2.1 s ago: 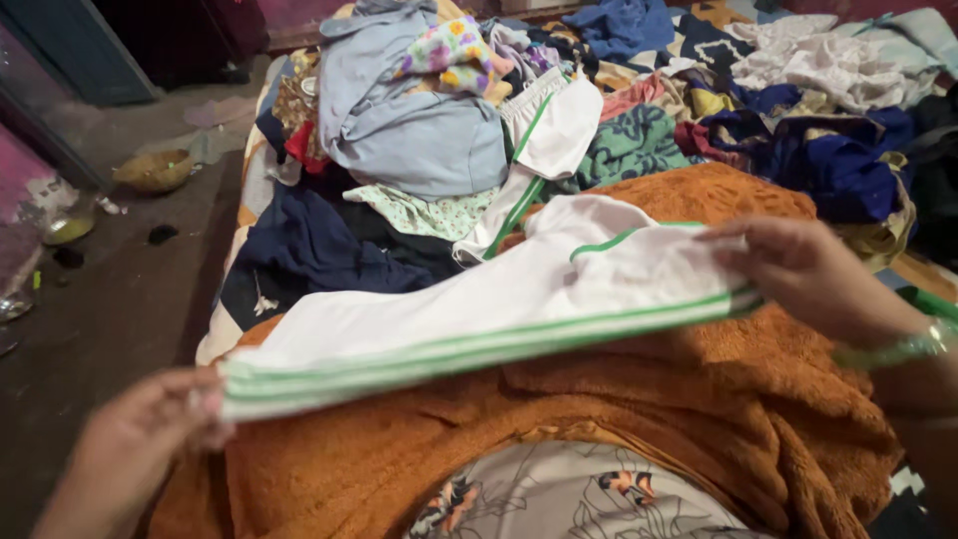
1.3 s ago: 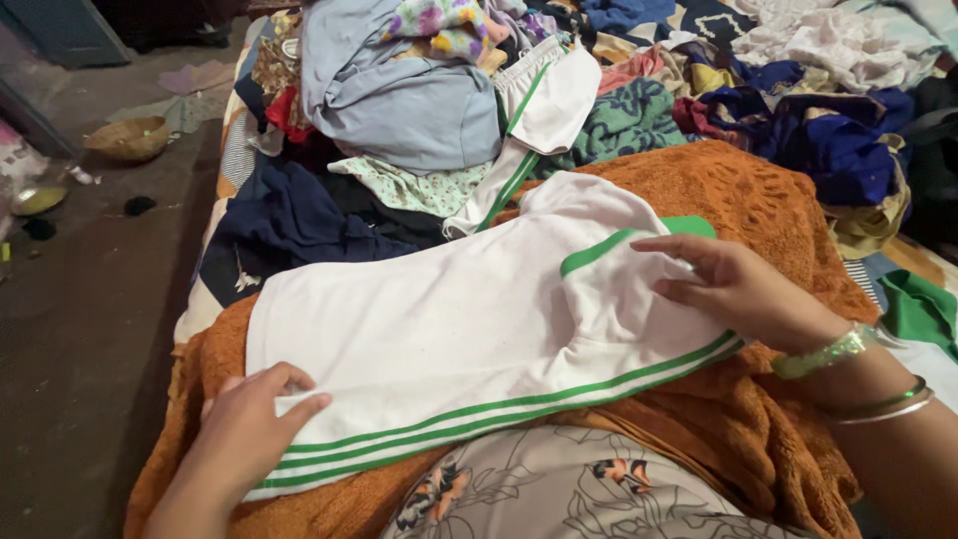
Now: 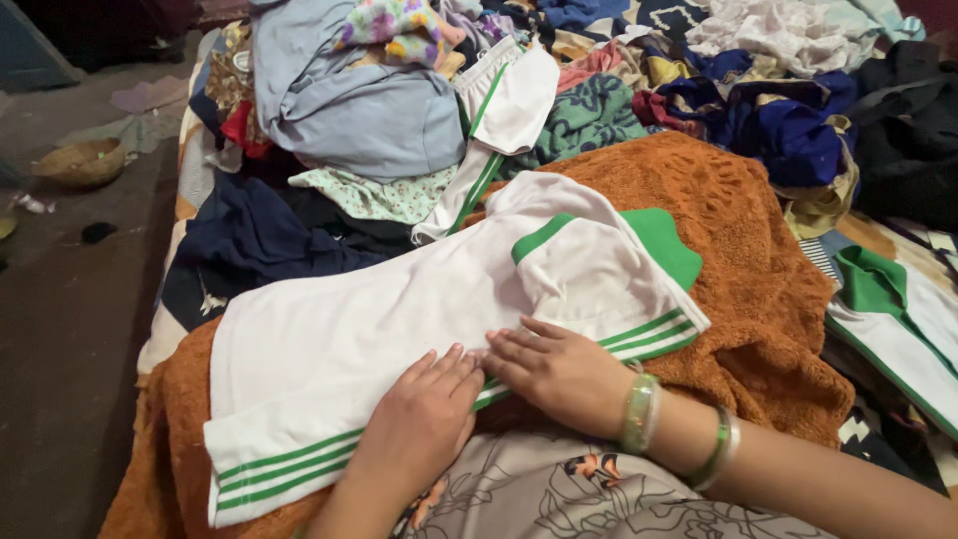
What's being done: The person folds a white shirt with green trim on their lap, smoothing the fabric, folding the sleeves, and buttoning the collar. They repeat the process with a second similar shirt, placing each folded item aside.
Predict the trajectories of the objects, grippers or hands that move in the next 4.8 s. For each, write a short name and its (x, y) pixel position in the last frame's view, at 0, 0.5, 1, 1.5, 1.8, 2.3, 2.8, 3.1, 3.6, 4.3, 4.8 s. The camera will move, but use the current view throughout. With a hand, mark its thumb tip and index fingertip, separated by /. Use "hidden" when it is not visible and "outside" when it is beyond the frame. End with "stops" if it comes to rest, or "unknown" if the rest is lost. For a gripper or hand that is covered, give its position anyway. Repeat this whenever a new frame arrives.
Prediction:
white shirt with green trim: (442, 337) (460, 324) (463, 334) (455, 326) (458, 317) (454, 318) (467, 309) (457, 302) (466, 302) (433, 303) (459, 295)
left hand: (466, 406)/(476, 369) (264, 458)/(285, 436) (202, 506)/(229, 494) (373, 415)/(334, 363) (456, 333)/(416, 281) (600, 237)/(574, 216) (596, 198)/(577, 199) (622, 205)/(598, 200) (628, 335)/(661, 307) (546, 327)/(550, 295) (422, 289)/(400, 255)
right hand: (521, 381)/(484, 348) (694, 335)/(641, 294) (732, 342)/(670, 297) (609, 342)/(595, 279) (603, 331)/(594, 260) (579, 332)/(580, 263) (579, 345)/(566, 298) (603, 330)/(593, 309) (661, 270)/(647, 257) (591, 304)/(576, 239) (482, 244)/(479, 214)

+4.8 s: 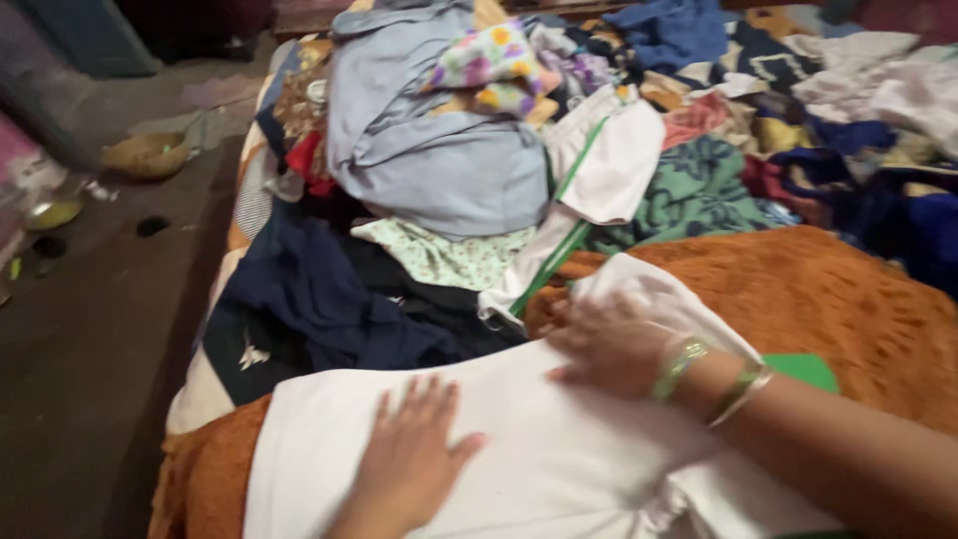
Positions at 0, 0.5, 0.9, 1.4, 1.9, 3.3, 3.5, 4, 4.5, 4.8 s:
white shirt with green trim: (524, 442) (535, 458) (545, 458) outside (553, 479) (629, 475) (613, 475) (597, 470) (560, 478) (538, 486)
left hand: (480, 434)/(456, 378) (362, 415)/(334, 413) (286, 433)/(275, 420) outside (307, 452)/(275, 453) (723, 486)/(761, 431) (716, 489)/(719, 425) (697, 523)/(732, 500) (647, 410)/(586, 328) (648, 410)/(614, 355)
right hand: (557, 378)/(552, 332) (606, 309)/(622, 279) (702, 240)/(687, 185) (840, 387)/(774, 345) (721, 356)/(725, 338) (820, 452)/(804, 430) (808, 461)/(792, 442) (801, 479)/(731, 379) (748, 381)/(736, 355) (777, 412)/(768, 380)

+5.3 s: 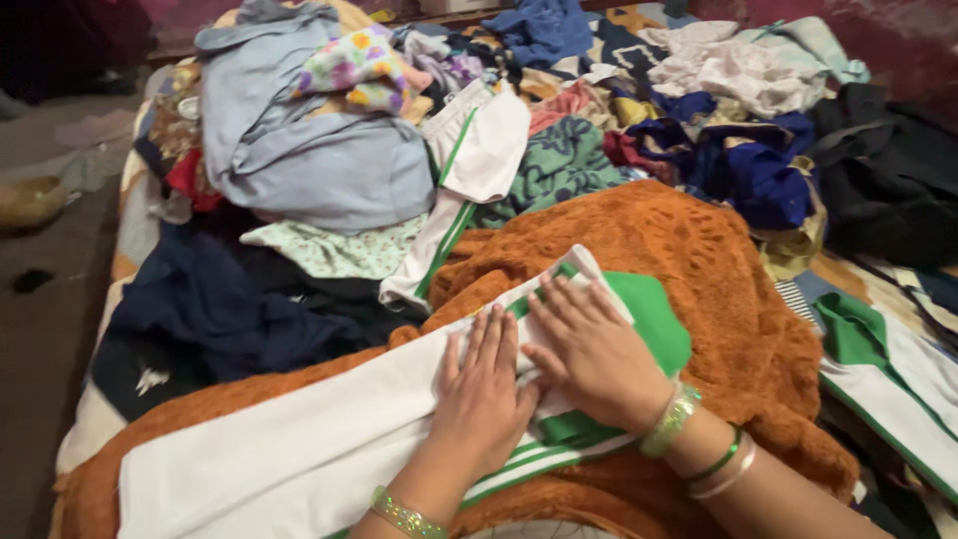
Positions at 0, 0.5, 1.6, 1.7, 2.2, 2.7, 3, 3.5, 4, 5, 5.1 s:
white shirt with green trim: (404, 419) (436, 435) (529, 368) (536, 361) (566, 351) (559, 358) (560, 356) (557, 366) (560, 363) (546, 363) (547, 361)
left hand: (544, 379)/(506, 314) (226, 499)/(145, 469) (515, 288)/(512, 275) (578, 289)/(566, 272) (550, 304)/(541, 285) (607, 354)/(595, 304) (633, 406)/(607, 315) (639, 438)/(613, 334) (636, 454)/(612, 333) (629, 449)/(590, 332) (628, 448)/(591, 332)
right hand: (527, 348)/(530, 289) (534, 362)/(535, 299) (592, 277)/(518, 282) (625, 262)/(547, 272) (625, 313)/(600, 275) (634, 321)/(637, 256) (650, 374)/(689, 370) (676, 413)/(691, 378) (701, 402)/(710, 388) (621, 315)/(643, 313) (623, 312)/(638, 304)

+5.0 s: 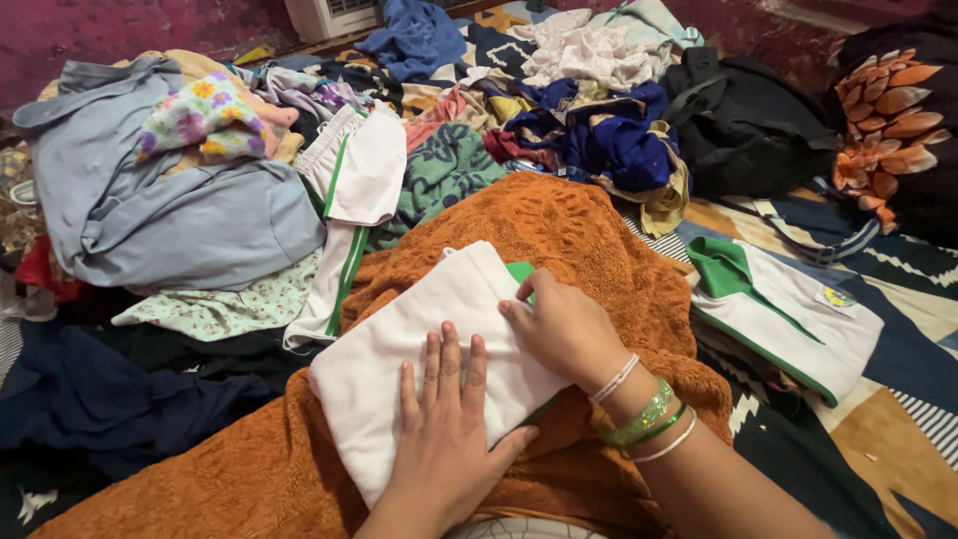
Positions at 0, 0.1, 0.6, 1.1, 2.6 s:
white shirt with green trim: (442, 367) (442, 365) (449, 364) (441, 368) (439, 387)
left hand: (530, 429)/(473, 329) (529, 429)/(473, 328) (530, 426)/(468, 331) (520, 409)/(460, 326) (318, 354)/(322, 370)
right hand: (505, 304)/(529, 296) (507, 301)/(524, 289) (499, 267)/(507, 246) (503, 244)/(490, 226) (431, 349)/(442, 274)

